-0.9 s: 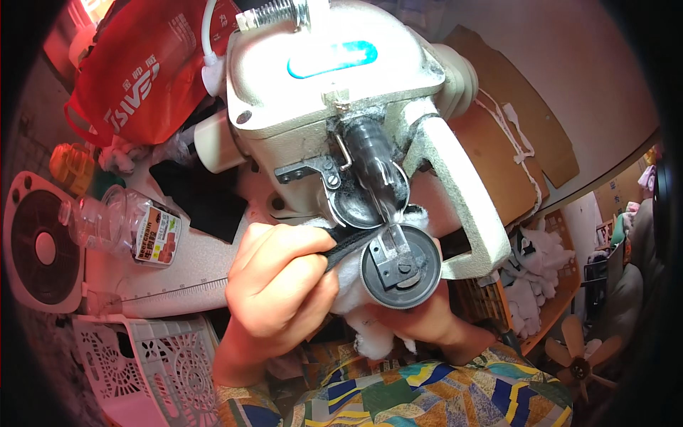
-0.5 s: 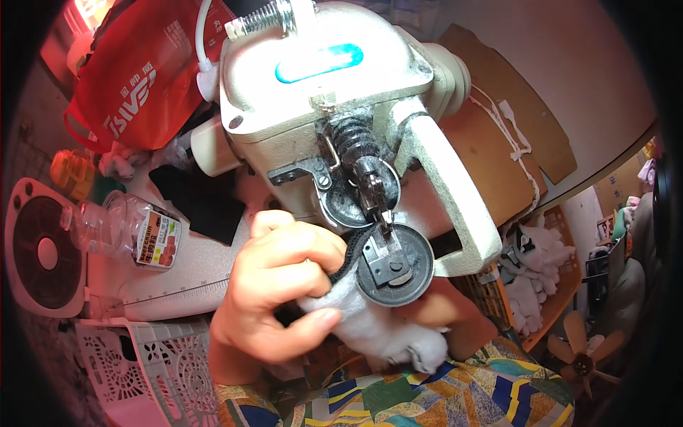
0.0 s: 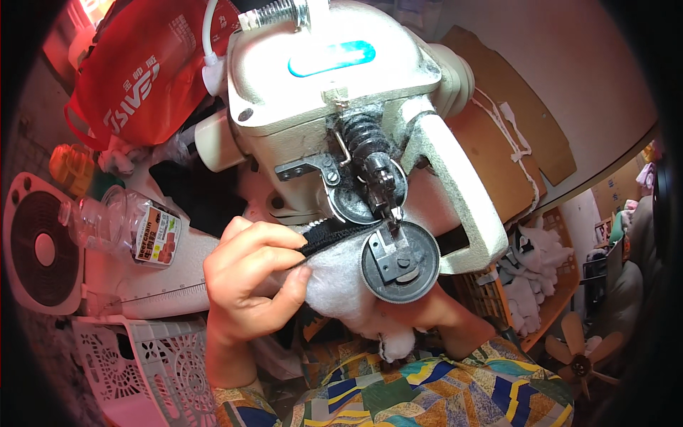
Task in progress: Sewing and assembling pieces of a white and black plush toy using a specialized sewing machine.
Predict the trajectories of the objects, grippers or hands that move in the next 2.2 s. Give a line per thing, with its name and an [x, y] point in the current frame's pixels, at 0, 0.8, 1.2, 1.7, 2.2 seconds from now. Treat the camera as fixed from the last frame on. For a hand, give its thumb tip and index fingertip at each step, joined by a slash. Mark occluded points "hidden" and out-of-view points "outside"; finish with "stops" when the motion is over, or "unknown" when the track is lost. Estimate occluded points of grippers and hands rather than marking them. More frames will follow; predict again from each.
white and black plush toy piece: [347, 288] [371, 311] [357, 300] [365, 315] [344, 298]
left hand: [302, 270]/[297, 260] [334, 281]/[329, 269] [313, 257]/[303, 249] [348, 244]/[340, 239] [300, 254]/[295, 246]

